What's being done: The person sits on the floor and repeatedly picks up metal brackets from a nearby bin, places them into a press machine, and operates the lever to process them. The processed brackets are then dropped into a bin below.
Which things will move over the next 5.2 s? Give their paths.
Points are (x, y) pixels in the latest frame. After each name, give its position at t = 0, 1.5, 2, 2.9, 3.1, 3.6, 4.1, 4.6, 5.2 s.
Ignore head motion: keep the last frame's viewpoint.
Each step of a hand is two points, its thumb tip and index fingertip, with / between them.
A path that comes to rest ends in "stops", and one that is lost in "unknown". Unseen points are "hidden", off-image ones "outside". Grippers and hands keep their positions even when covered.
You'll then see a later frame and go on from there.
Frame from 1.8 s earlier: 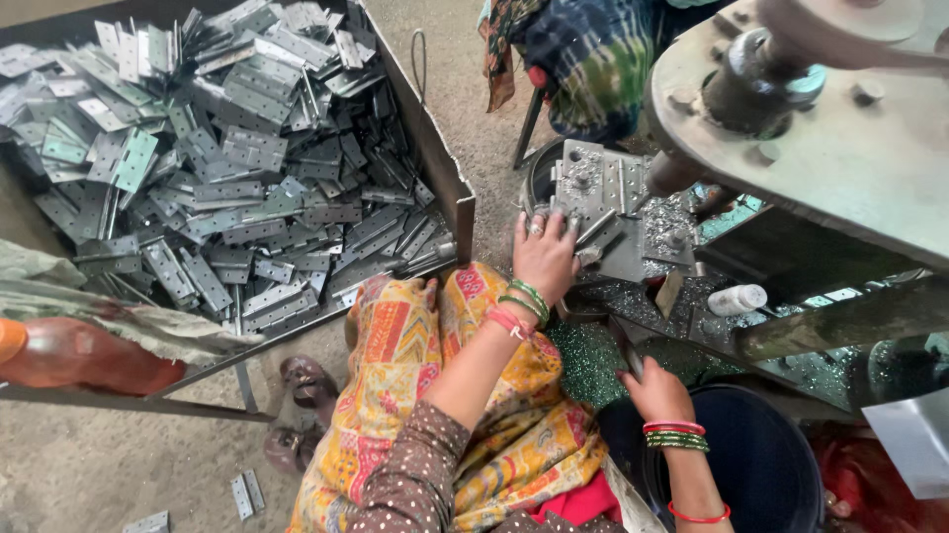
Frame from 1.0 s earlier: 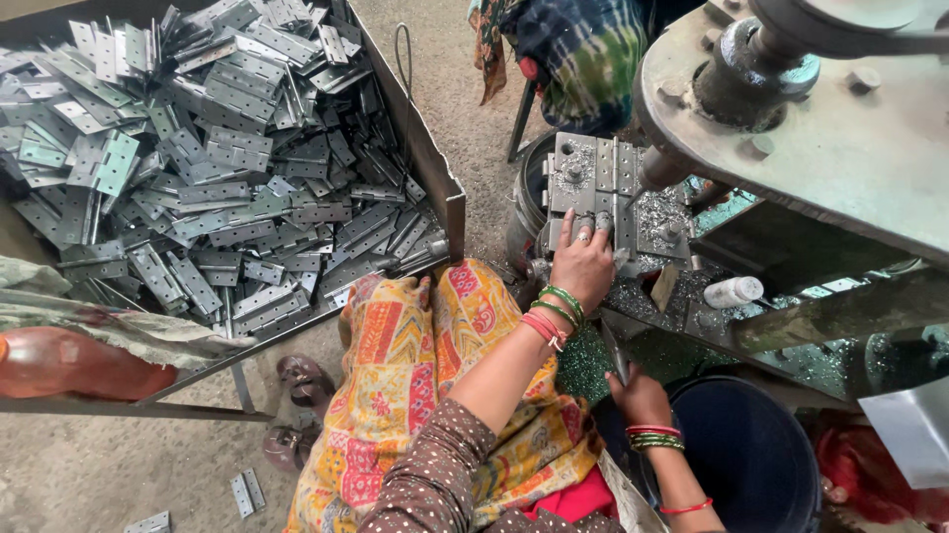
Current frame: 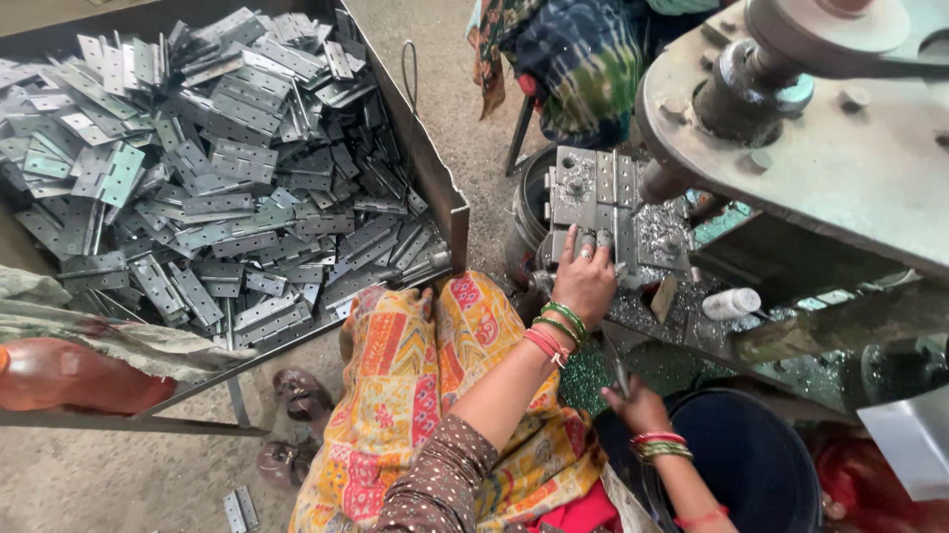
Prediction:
metal press lever handle: (615, 364) (626, 346) (619, 355) (624, 349) (625, 347) (623, 349) (613, 359) (620, 360) (626, 346)
steel hinge bracket: (612, 232) (617, 187) (617, 186) (607, 241) (576, 211) (615, 229) (617, 227) (617, 220) (615, 207)
left hand: (606, 269)/(604, 252) (616, 233)/(608, 230) (611, 228)/(607, 219) (612, 251)/(608, 233) (581, 232)/(570, 207) (618, 265)/(607, 253) (612, 265)/(605, 256) (611, 252)/(607, 240) (609, 246)/(607, 241)
right hand: (605, 384)/(625, 382) (619, 379)/(643, 382) (613, 377)/(630, 379) (618, 370)/(642, 374) (616, 373)/(640, 374) (616, 373)/(639, 375) (605, 377)/(620, 377) (610, 379)/(631, 386) (620, 371)/(646, 373)

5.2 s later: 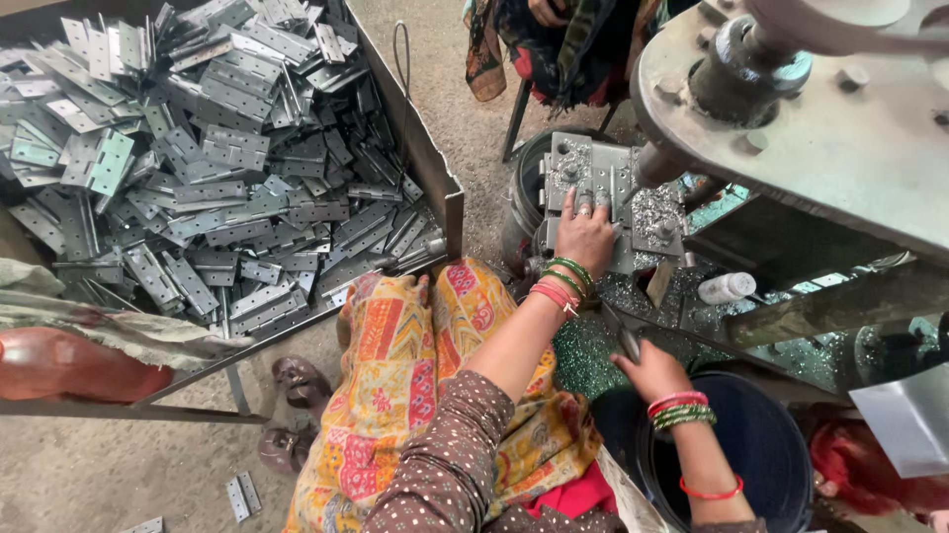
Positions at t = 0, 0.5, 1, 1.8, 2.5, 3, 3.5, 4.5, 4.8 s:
steel hinge bracket: (611, 194) (612, 193) (611, 165) (613, 173) (614, 175) (614, 171) (605, 182) stops
left hand: (604, 233)/(603, 229) (604, 235)/(601, 223) (606, 217)/(601, 216) (603, 223)/(598, 224) (608, 218)/(606, 200) (610, 227)/(604, 217) (598, 229)/(597, 220) (357, 251)/(352, 233) (357, 249)/(353, 241)
right hand: (615, 358)/(641, 360) (601, 367)/(624, 365) (602, 367)/(620, 368) (607, 359)/(624, 362) (615, 354)/(641, 353) (610, 356)/(636, 357) (606, 362)/(627, 363) (637, 360)/(665, 357) (636, 355)/(663, 357)

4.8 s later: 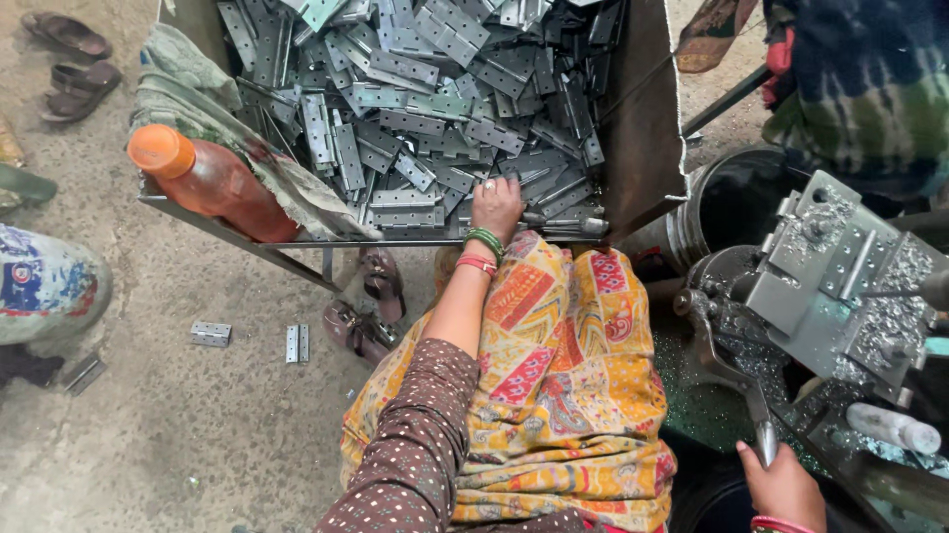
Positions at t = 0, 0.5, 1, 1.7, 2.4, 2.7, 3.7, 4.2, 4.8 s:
metal press lever handle: (758, 407) (754, 411) (756, 417) (756, 416) (738, 410) (738, 409) (707, 421) (731, 417) (727, 424)
steel hinge bracket: (856, 266) (856, 266) (856, 266) (856, 266) (856, 266) (856, 266) (868, 250) (876, 242) (887, 241)
steel hinge bracket: hidden (484, 179) (492, 180) (514, 181) (682, 183) (797, 299) (825, 309) (837, 300) (845, 300)
left hand: (511, 192)/(511, 182) (504, 198)/(504, 184) (505, 194)/(504, 175) (522, 190)/(521, 179) (643, 221)/(653, 181) (757, 350)/(800, 329) (801, 347)/(801, 322) (807, 345)/(801, 321) (812, 340)/(807, 319)
right hand: (742, 445)/(768, 461) (737, 445)/(764, 457) (740, 447)/(767, 461) (739, 444)/(763, 460) (722, 440)/(748, 456) (722, 439)/(748, 450) (691, 435)/(703, 445) (704, 448)/(731, 459) (699, 442)/(726, 457)

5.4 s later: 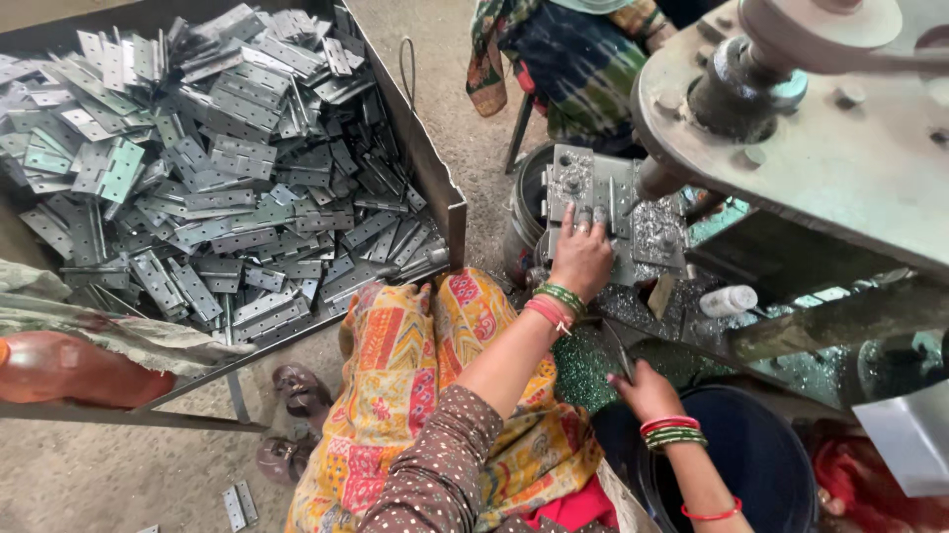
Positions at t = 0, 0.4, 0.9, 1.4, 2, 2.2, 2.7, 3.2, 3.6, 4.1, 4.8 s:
metal press lever handle: (618, 352) (617, 356) (620, 352) (627, 339) (633, 339) (632, 342) (630, 337) (626, 337) (628, 341) (614, 353) (620, 355)
steel hinge bracket: (611, 206) (619, 198) (618, 183) (619, 197) (632, 241) (625, 248) (599, 221) (607, 242) (620, 224) (617, 222) (620, 211)
left hand: (604, 244)/(599, 232) (609, 242)/(605, 233) (607, 231)/(606, 221) (611, 252)/(607, 251) (642, 268)/(644, 252) (624, 274)/(628, 253) (620, 256)/(623, 242) (611, 282)/(598, 240) (629, 262)/(613, 229) (620, 262)/(607, 237) (619, 256)/(609, 239)

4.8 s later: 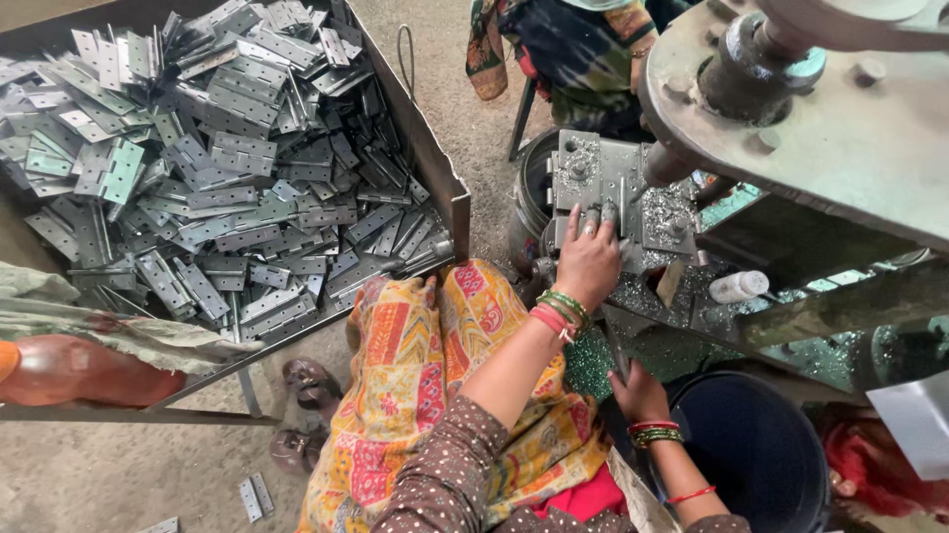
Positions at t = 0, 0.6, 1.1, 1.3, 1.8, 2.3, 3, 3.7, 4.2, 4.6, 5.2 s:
metal press lever handle: (618, 352) (616, 353) (620, 345) (612, 346) (634, 333) (644, 339) (633, 339) (621, 334) (614, 336) (614, 343) (603, 350)
steel hinge bracket: (618, 207) (623, 195) (614, 173) (615, 171) (616, 186) (616, 186) (616, 186) (616, 186) (612, 168) (614, 159) (610, 166)
steel hinge bracket: hidden hidden hidden hidden hidden hidden (298, 248) (599, 219) (610, 223) (612, 214) (608, 222)
left hand: (618, 252)/(608, 235) (618, 240)/(609, 226) (608, 230)/(602, 222) (609, 228)/(607, 219) (374, 238)/(355, 217) (310, 207)/(303, 188) (331, 246)/(328, 245) (593, 266)/(600, 247) (605, 261)/(599, 234) stops
right hand: (608, 374)/(625, 370) (606, 370)/(620, 372) (612, 365)/(635, 370) (604, 371)/(621, 374) (626, 371)/(650, 377) (632, 370)/(647, 372) (625, 370)/(644, 374) (612, 359)/(635, 362) (608, 362)/(634, 368) (605, 364)/(623, 364) (597, 365)/(615, 364)

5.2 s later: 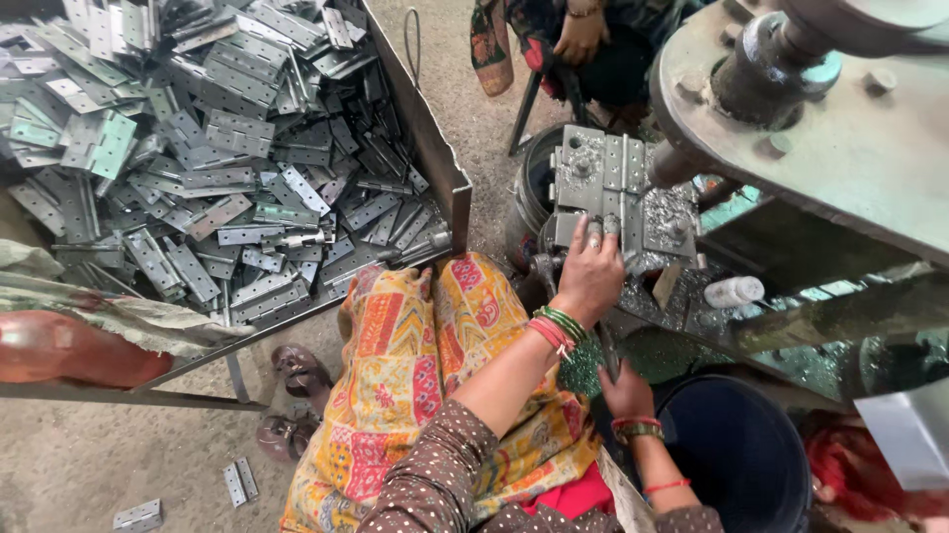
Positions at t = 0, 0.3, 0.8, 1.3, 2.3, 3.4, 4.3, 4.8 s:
metal press lever handle: (608, 349) (617, 348) (620, 341) (622, 348) (622, 347) (632, 333) (626, 339) (613, 347)
steel hinge bracket: (624, 163) (629, 159) (630, 140) hidden hidden hidden hidden hidden
steel hinge bracket: (621, 221) (625, 217) (628, 196) (627, 185) (629, 173) (623, 200) (624, 238) (621, 211)
left hand: (618, 256)/(612, 238) (619, 256)/(614, 238) (622, 248)/(616, 231) (622, 229)/(616, 216) (630, 218)/(624, 214) (640, 220)/(637, 215) (627, 289)/(612, 243) (626, 256)/(613, 226)
right hand: (603, 364)/(620, 363) (605, 363)/(623, 362) (608, 366)/(625, 360) (614, 363)/(634, 365) (611, 366)/(631, 357) (646, 344)/(658, 336) (642, 345)/(651, 342) (606, 361)/(626, 363)

